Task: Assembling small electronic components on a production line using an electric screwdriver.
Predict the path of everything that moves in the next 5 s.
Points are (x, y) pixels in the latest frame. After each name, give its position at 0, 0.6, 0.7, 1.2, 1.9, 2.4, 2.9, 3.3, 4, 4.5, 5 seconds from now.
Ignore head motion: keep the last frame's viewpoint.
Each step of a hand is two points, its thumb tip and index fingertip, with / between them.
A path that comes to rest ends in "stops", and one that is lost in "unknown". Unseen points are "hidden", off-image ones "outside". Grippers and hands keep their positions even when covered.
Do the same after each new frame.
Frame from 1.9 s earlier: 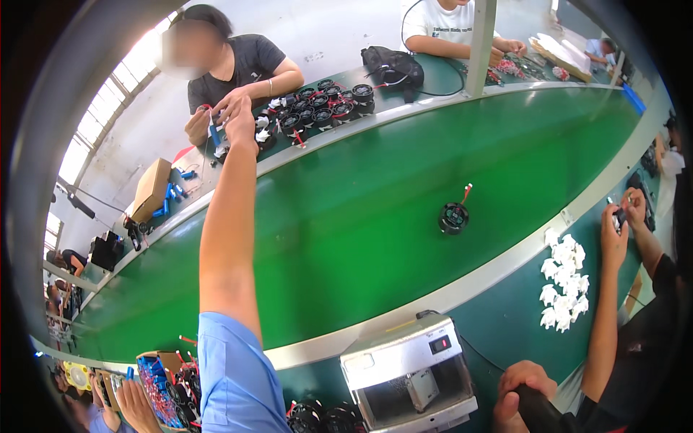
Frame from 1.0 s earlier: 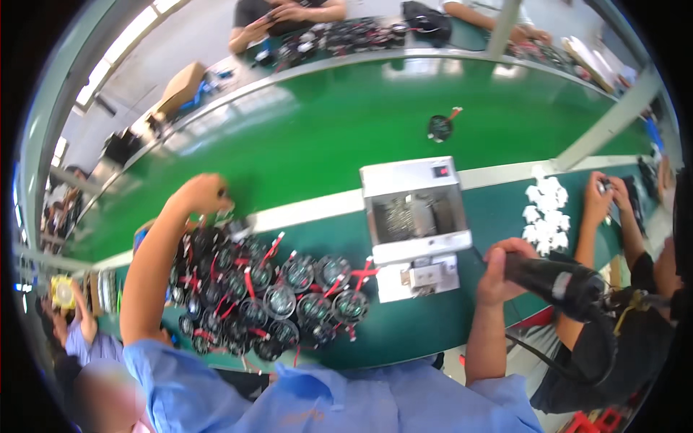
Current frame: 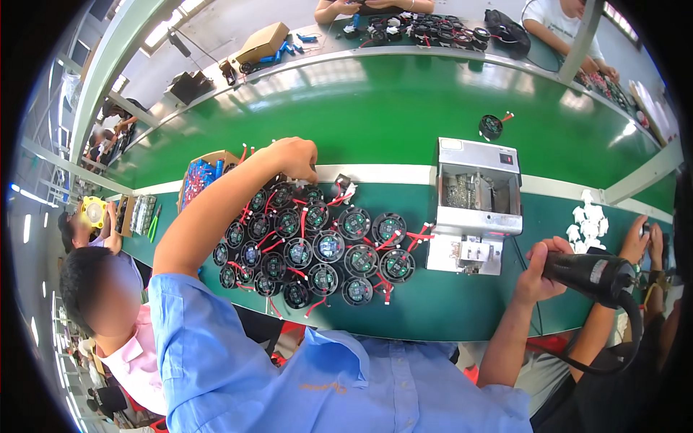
black electric screwdriver: (587, 275) (578, 280) (578, 282) (588, 292) (572, 310) (568, 300) (588, 320) (577, 275) (580, 239) (569, 224) (567, 233)
pair of black housings with white tops: (330, 187) (352, 195) (350, 195) (369, 107) (385, 35) (394, 28) hidden hidden hidden hidden hidden
round black housing with red wires: (491, 127) (491, 127) (491, 127) (491, 127) (491, 127) (491, 127) (462, 95) (445, 122) (427, 424) (436, 356) (439, 342)
left hand: (317, 179)/(310, 162) (370, 196)/(344, 185) (364, 201)/(346, 185) (366, 100)/(372, 100) (377, 25)/(385, 26) (387, 2)/(384, 9) (448, 129)/(431, 111) (435, 110)/(424, 120) (368, 236)/(377, 210) (426, 314)/(424, 296) (425, 313)/(426, 301)
right hand: (542, 244)/(558, 237) (533, 248)/(553, 242) (533, 249)/(553, 243) (543, 250)/(563, 245) (543, 267)/(560, 262) (540, 268)/(560, 260) (551, 263)/(569, 257) (538, 243)/(557, 239) (529, 232)/(546, 220) (509, 244)/(526, 232) (502, 260)/(521, 245)

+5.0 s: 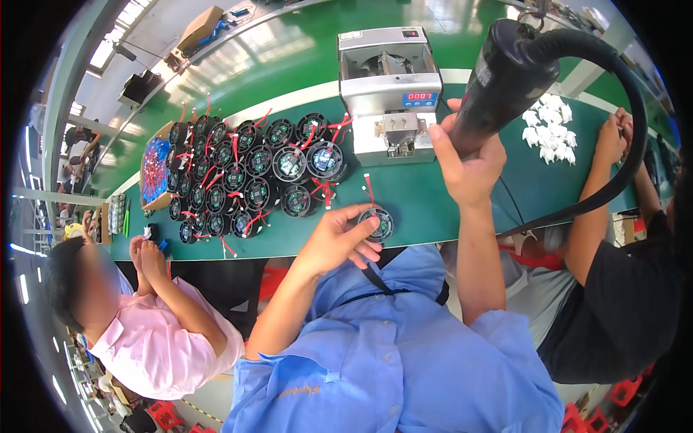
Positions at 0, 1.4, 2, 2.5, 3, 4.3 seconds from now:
black electric screwdriver: (500, 84) (485, 201) (528, 157) (446, 47) (488, 180) (453, 222)
round black housing with red wires: (375, 224) (338, 211) (365, 227) (364, 208) (366, 205) (369, 208)
left hand: (376, 219)/(379, 211) (373, 227)/(378, 180) (376, 233)/(391, 219) (380, 213)/(389, 197) (382, 210)/(390, 190) (388, 212)/(396, 193)
right hand: (435, 130)/(451, 110) (394, 231)/(413, 182) (537, 244)/(503, 54) (410, 88)/(420, 17) (553, 270)/(486, 61) (497, 309)/(428, 151)

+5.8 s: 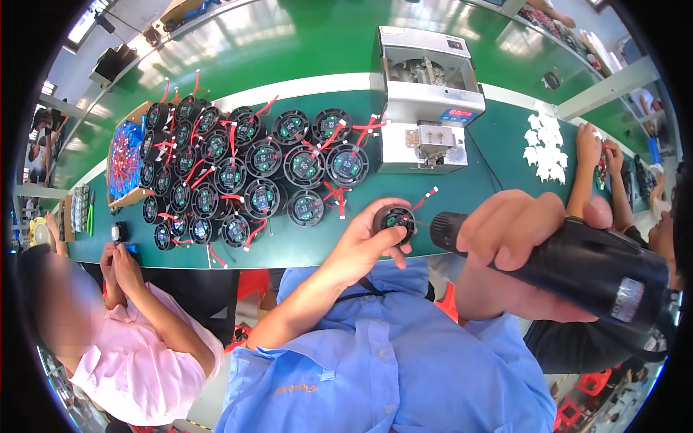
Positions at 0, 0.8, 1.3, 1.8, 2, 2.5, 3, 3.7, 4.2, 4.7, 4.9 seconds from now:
black electric screwdriver: (563, 263) (540, 255) (539, 257) (541, 257) (535, 266) (529, 274) (578, 162) (557, 132) (550, 133) (524, 128) (516, 143)
round black housing with red wires: (394, 224) (395, 222) (396, 221) (397, 220) (397, 224) (399, 231) (347, 256) (241, 45) (243, 72) hidden hidden
left hand: (404, 229)/(408, 206) (408, 224)/(414, 204) (410, 226)/(417, 206) (412, 225)/(418, 205) (413, 227)/(418, 208) (415, 234)/(421, 217) (362, 270)/(372, 230) (248, 37)/(259, 28) (255, 89)/(243, 75) (239, 99)/(237, 79) (277, 68)/(284, 44)
right hand: (593, 327)/(602, 173) (571, 319)/(567, 167) (569, 318)/(572, 169) (566, 324)/(571, 180) (560, 330)/(548, 207) (553, 332)/(524, 224) (591, 184)/(582, 112) (504, 122)/(527, 112) (501, 127)/(524, 112) (486, 128)/(501, 121) (482, 130)/(498, 123)

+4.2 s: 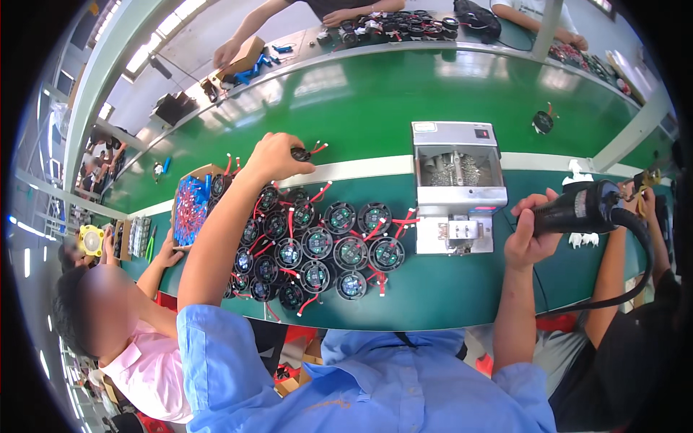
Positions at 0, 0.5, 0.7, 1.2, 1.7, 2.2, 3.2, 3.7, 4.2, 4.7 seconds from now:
black electric screwdriver: (574, 210) (551, 206) (544, 221) (496, 209) (477, 184) (484, 186) (572, 179) (589, 210) (576, 264) (545, 213)
round black housing with red wires: (299, 155) hidden hidden hidden hidden hidden hidden hidden (286, 185) (286, 185)
round black housing with red wires: (542, 122) (542, 122) (542, 122) (542, 122) (542, 122) (539, 125) (418, 368) (399, 357) (417, 312) (421, 310)
left hand: (311, 168)/(300, 151) (297, 178)/(295, 157) (327, 166)/(332, 140) (433, 99)/(426, 101) (510, 92)/(499, 101) (512, 116)/(505, 122) (422, 355)/(443, 344) (427, 335)/(446, 323) (429, 307)/(441, 289) (430, 305)/(440, 281)
right hand: (527, 210)/(550, 190) (516, 210)/(529, 202) (512, 212)/(526, 204) (483, 220)/(516, 195) (481, 213)/(510, 185) (487, 212)/(516, 187) (526, 198)/(539, 182) (542, 211)/(576, 177) (562, 309)/(579, 194) (533, 264)/(515, 147)

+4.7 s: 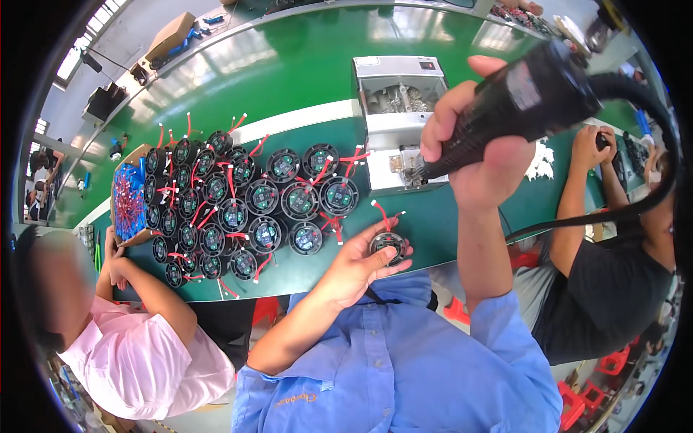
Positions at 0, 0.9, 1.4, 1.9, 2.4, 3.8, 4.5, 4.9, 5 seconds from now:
black electric screwdriver: (514, 108) (531, 253) (516, 255) (511, 256) (505, 254) (552, 241) (558, 194) (473, 98) (490, 102)
round black housing with red wires: (388, 249) (387, 236) (382, 234) (379, 235) (381, 236) (388, 248) (392, 254) (388, 253) (385, 250)
left hand: (394, 247)/(398, 222) (395, 238)/(396, 214) (385, 232)/(392, 211) (385, 230)/(390, 211) (388, 231)/(393, 213) (398, 253)/(404, 233) (398, 255)/(409, 235) (396, 253)/(403, 232) (395, 250)/(404, 234)
right hand: (519, 148)/(469, 58) (563, 313)/(543, 175) (543, 324)/(529, 184) (542, 323)/(524, 184) (533, 315)/(500, 190) (582, 307)/(561, 168) (608, 274)/(592, 110) (512, 116)/(447, 63) (536, 141)/(463, 64)

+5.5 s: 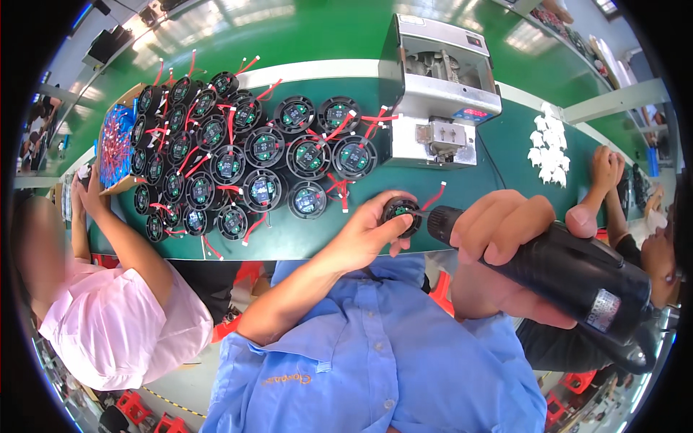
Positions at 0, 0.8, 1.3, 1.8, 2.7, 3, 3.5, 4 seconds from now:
black electric screwdriver: (550, 265) (537, 261) (537, 273) (563, 245) (556, 135) (549, 135) (542, 139) (549, 128)
round black housing with red wires: (401, 216) (404, 213) (407, 214) (410, 226) (240, 167) (283, 125) (293, 138) (333, 114)
left hand: (408, 218)/(416, 205) (414, 215)/(420, 203) (418, 215)/(422, 206) (423, 234)/(427, 216) (273, 173)/(263, 142) (330, 133)/(291, 108) (332, 165)/(303, 96) (366, 132)/(341, 96)
right hand: (559, 345)/(591, 206) (554, 340)/(586, 198) (542, 350)/(562, 228) (590, 306)/(584, 179) (497, 130)/(530, 117) (492, 128)/(521, 118) (487, 134)/(511, 123) (487, 128)/(511, 117)

